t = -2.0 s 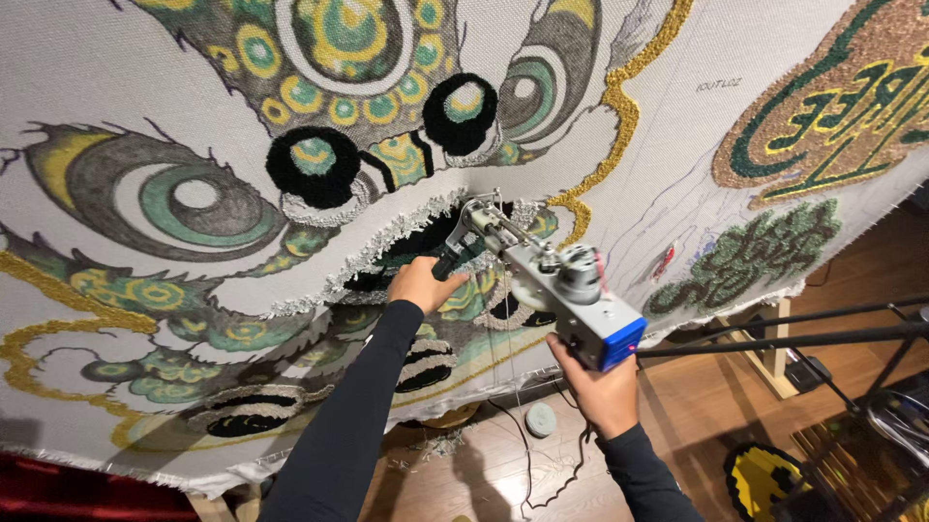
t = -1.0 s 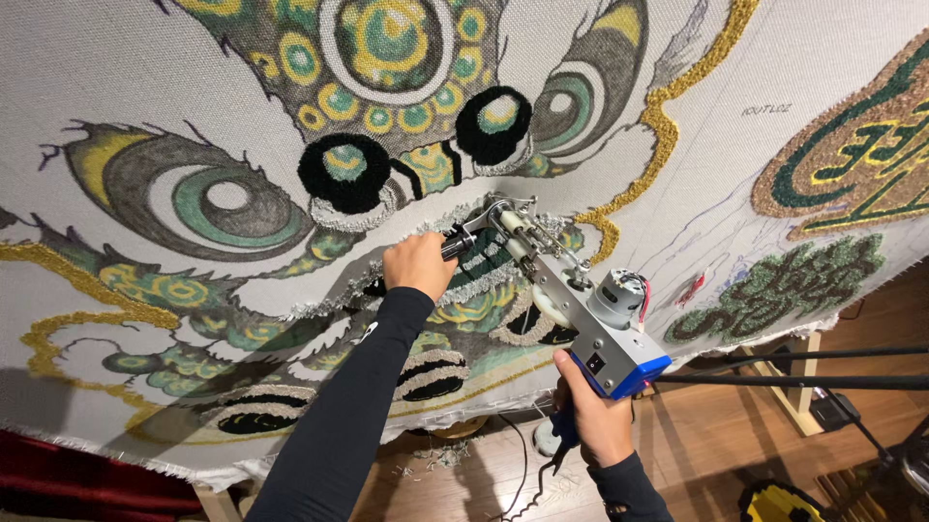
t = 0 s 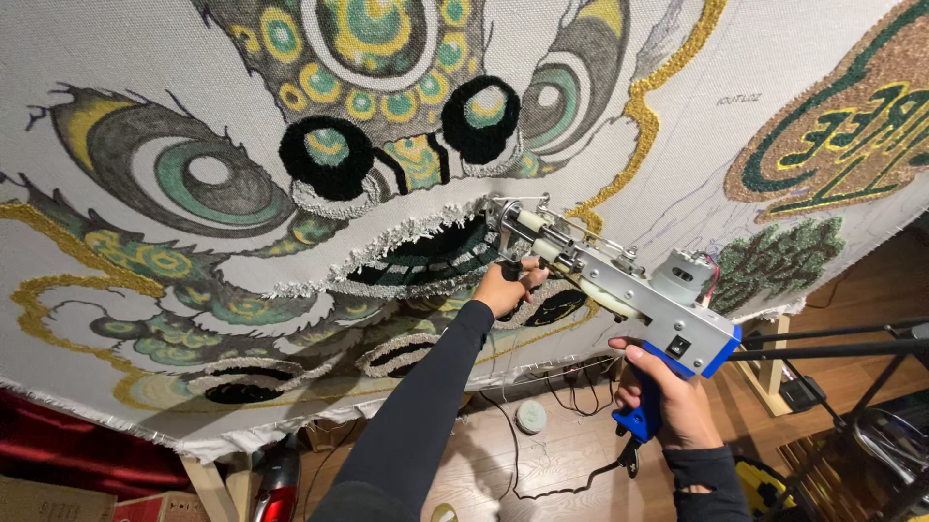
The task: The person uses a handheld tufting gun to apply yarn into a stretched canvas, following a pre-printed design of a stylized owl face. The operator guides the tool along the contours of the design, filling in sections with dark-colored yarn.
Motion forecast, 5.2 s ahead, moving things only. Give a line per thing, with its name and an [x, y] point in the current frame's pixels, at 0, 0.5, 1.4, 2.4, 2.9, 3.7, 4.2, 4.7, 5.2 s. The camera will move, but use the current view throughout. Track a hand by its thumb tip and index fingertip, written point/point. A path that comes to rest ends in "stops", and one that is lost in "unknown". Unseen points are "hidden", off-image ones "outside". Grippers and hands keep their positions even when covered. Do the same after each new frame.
silver and blue tufting gun: [627, 293] [653, 306] [655, 303] [626, 297] [610, 288] [568, 291] [574, 288] [579, 285] [632, 291]
left hand: [541, 275]/[540, 266] [555, 286]/[543, 265] [541, 294]/[540, 302] [520, 294]/[522, 296] [508, 294]/[505, 299] [453, 251]/[439, 246] [456, 246]/[442, 244] [460, 243]/[449, 242] [537, 271]/[537, 243]
right hand: [634, 352]/[612, 344] [661, 374]/[636, 362] [667, 370]/[635, 359] [638, 355]/[609, 349] [617, 346]/[593, 338] [551, 346]/[551, 351] [558, 341]/[552, 344] [567, 342]/[562, 345] [637, 356]/[628, 346]

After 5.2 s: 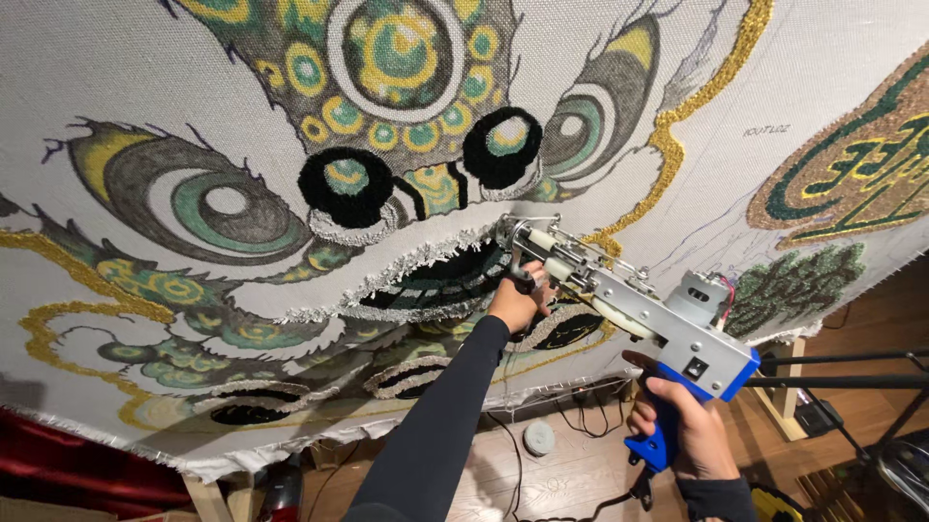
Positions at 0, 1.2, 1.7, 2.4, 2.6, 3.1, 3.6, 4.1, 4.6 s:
silver and blue tufting gun: [646, 315] [639, 322] [624, 318] [585, 311] [594, 306] [631, 308] [680, 321] [645, 330] [641, 328]
left hand: [548, 290]/[547, 262] [552, 305]/[550, 299] [537, 298]/[534, 294] [506, 268]/[489, 288] [512, 263]/[495, 281] [537, 272]/[535, 265] [575, 287]/[570, 288] [557, 310]/[548, 305] [554, 308]/[547, 299]
right hand: [653, 383]/[643, 372] [657, 393]/[633, 377] [629, 385]/[610, 364] [577, 368]/[569, 368] [585, 364]/[577, 365] [646, 379]/[622, 361] [698, 400]/[660, 376] [664, 399]/[631, 381] [659, 399]/[626, 379]

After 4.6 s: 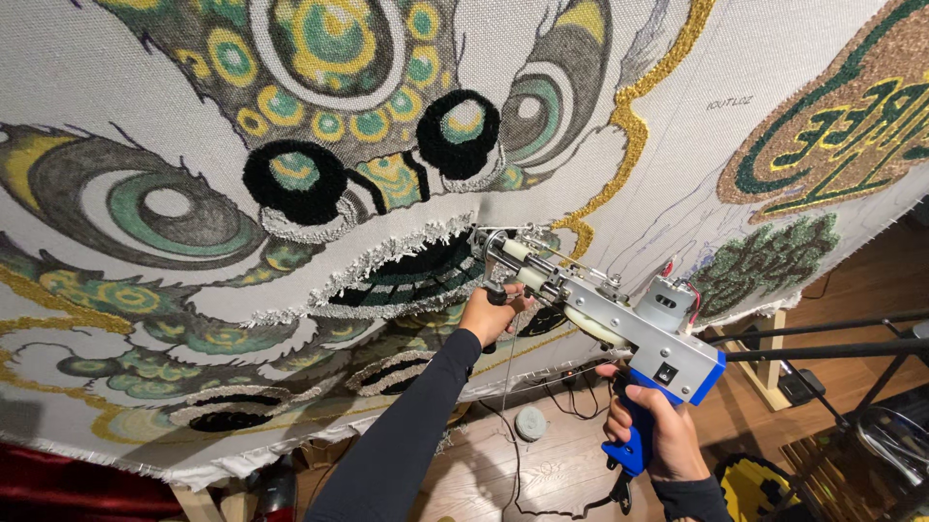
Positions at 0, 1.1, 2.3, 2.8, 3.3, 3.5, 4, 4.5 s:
silver and blue tufting gun: [615, 318] [558, 308] [652, 315] [616, 318] stops
left hand: [530, 300]/[523, 291] [474, 265]/[461, 282] [540, 287]/[543, 277] [527, 301]/[520, 288] [527, 296]/[517, 287] [529, 296]/[519, 287] [530, 298]/[519, 293] [528, 299]/[516, 294]
right hand: [632, 391]/[601, 372] [547, 371]/[539, 370] [672, 398]/[637, 376] [640, 397]/[607, 380] stops

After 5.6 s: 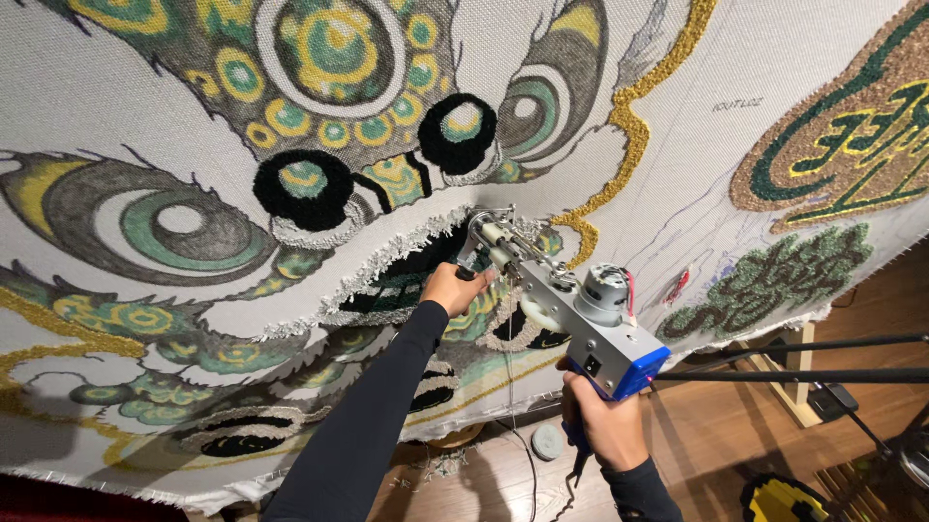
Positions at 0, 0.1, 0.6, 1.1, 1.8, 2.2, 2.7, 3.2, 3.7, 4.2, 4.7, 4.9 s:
silver and blue tufting gun: [572, 313] [576, 315] [589, 302] [646, 316] [660, 324] [641, 326] [632, 325] [579, 314] [593, 316] [617, 311] [670, 324] [673, 328]
left hand: [493, 274]/[476, 294] [493, 274]/[479, 292] [498, 265]/[475, 286] [540, 296]/[537, 272] [558, 305]/[554, 292] [549, 312]/[539, 299] [541, 308]/[540, 291] [502, 278]/[490, 297] [505, 271]/[490, 288] [526, 283]/[518, 274] [556, 298]/[559, 290] [561, 305]/[558, 294]
right hand: [571, 376]/[570, 372] [573, 378]/[567, 376] [584, 369]/[575, 366] [670, 395]/[633, 371] [691, 409]/[648, 386] [666, 404]/[630, 386] [653, 398]/[618, 379] [581, 380]/[581, 371] [589, 380]/[579, 377] [624, 388]/[600, 367] [697, 412]/[656, 384] [701, 419]/[659, 389]

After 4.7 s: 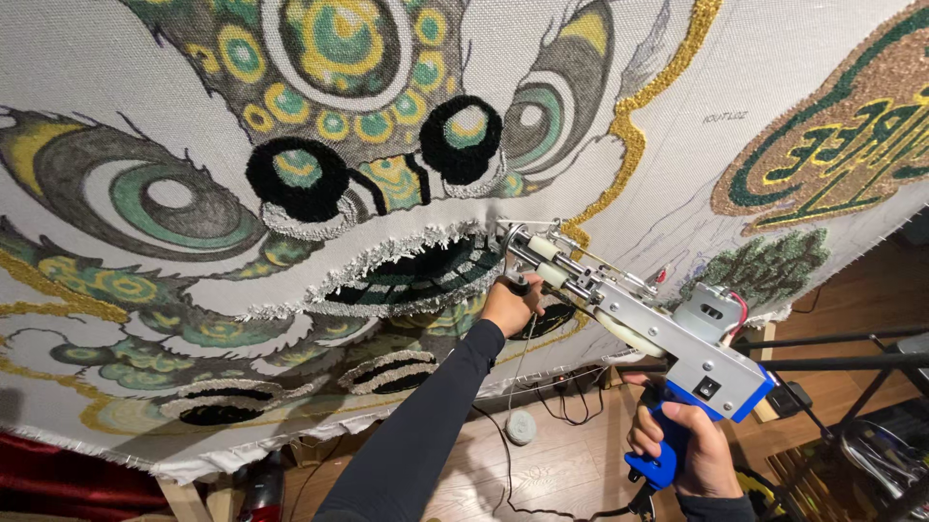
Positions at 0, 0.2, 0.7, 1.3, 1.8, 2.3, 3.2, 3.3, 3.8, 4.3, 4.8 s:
silver and blue tufting gun: [649, 320] [651, 325] [623, 327] [586, 311] [561, 312] [576, 306] [670, 319] [667, 321] [630, 326] [682, 339] [660, 338]
left hand: [539, 291]/[543, 282] [544, 298]/[541, 287] [534, 307]/[527, 295] [497, 291]/[503, 276] [485, 266]/[472, 283] [491, 261]/[473, 280] [565, 285]/[559, 281] [557, 295]/[557, 291] [530, 309]/[531, 304] [505, 283]/[498, 262] [469, 219]/[453, 224]
right hand: [671, 408]/[632, 379] [674, 414]/[635, 384] [642, 405]/[607, 383] [593, 384]/[576, 364] [556, 378]/[549, 370] [569, 372]/[558, 366] [697, 406]/[652, 377] [694, 408]/[651, 379] [653, 406]/[616, 383] [703, 428]/[663, 399] [680, 427]/[641, 396]

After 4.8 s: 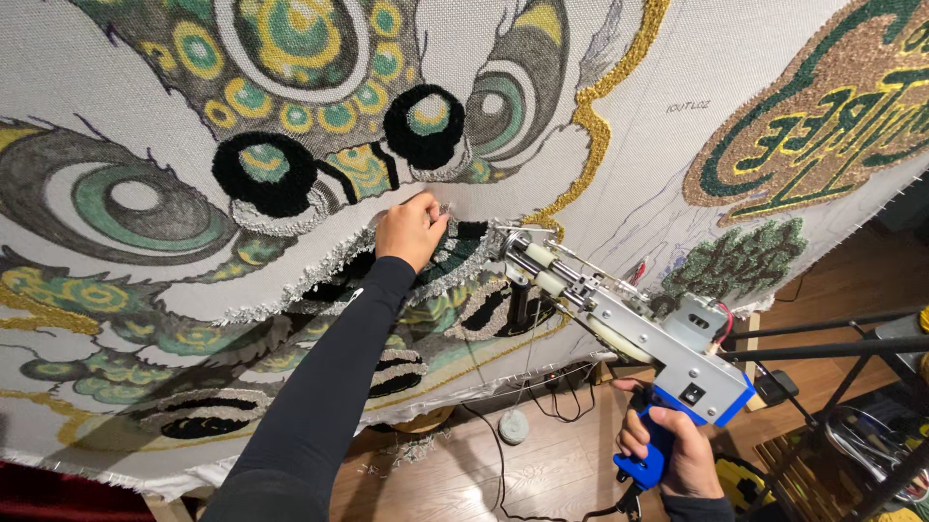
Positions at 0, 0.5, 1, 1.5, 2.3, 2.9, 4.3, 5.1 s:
silver and blue tufting gun: [636, 326] [600, 317] [608, 325] [610, 329] [606, 326] [605, 320] [576, 309] [532, 311]
left hand: [446, 217]/[431, 222] [441, 221]/[431, 225] [443, 232]/[437, 229] [498, 301]/[478, 273] [515, 311]/[515, 306] [513, 307]/[511, 307] [491, 290]/[490, 294] [444, 270]/[425, 274]
right hand: [655, 411]/[619, 383] [624, 398]/[591, 373] [631, 408]/[598, 382] [633, 413]/[597, 386] [631, 409]/[595, 385] [625, 403]/[588, 381] [580, 387]/[558, 365] [522, 378]/[515, 375]

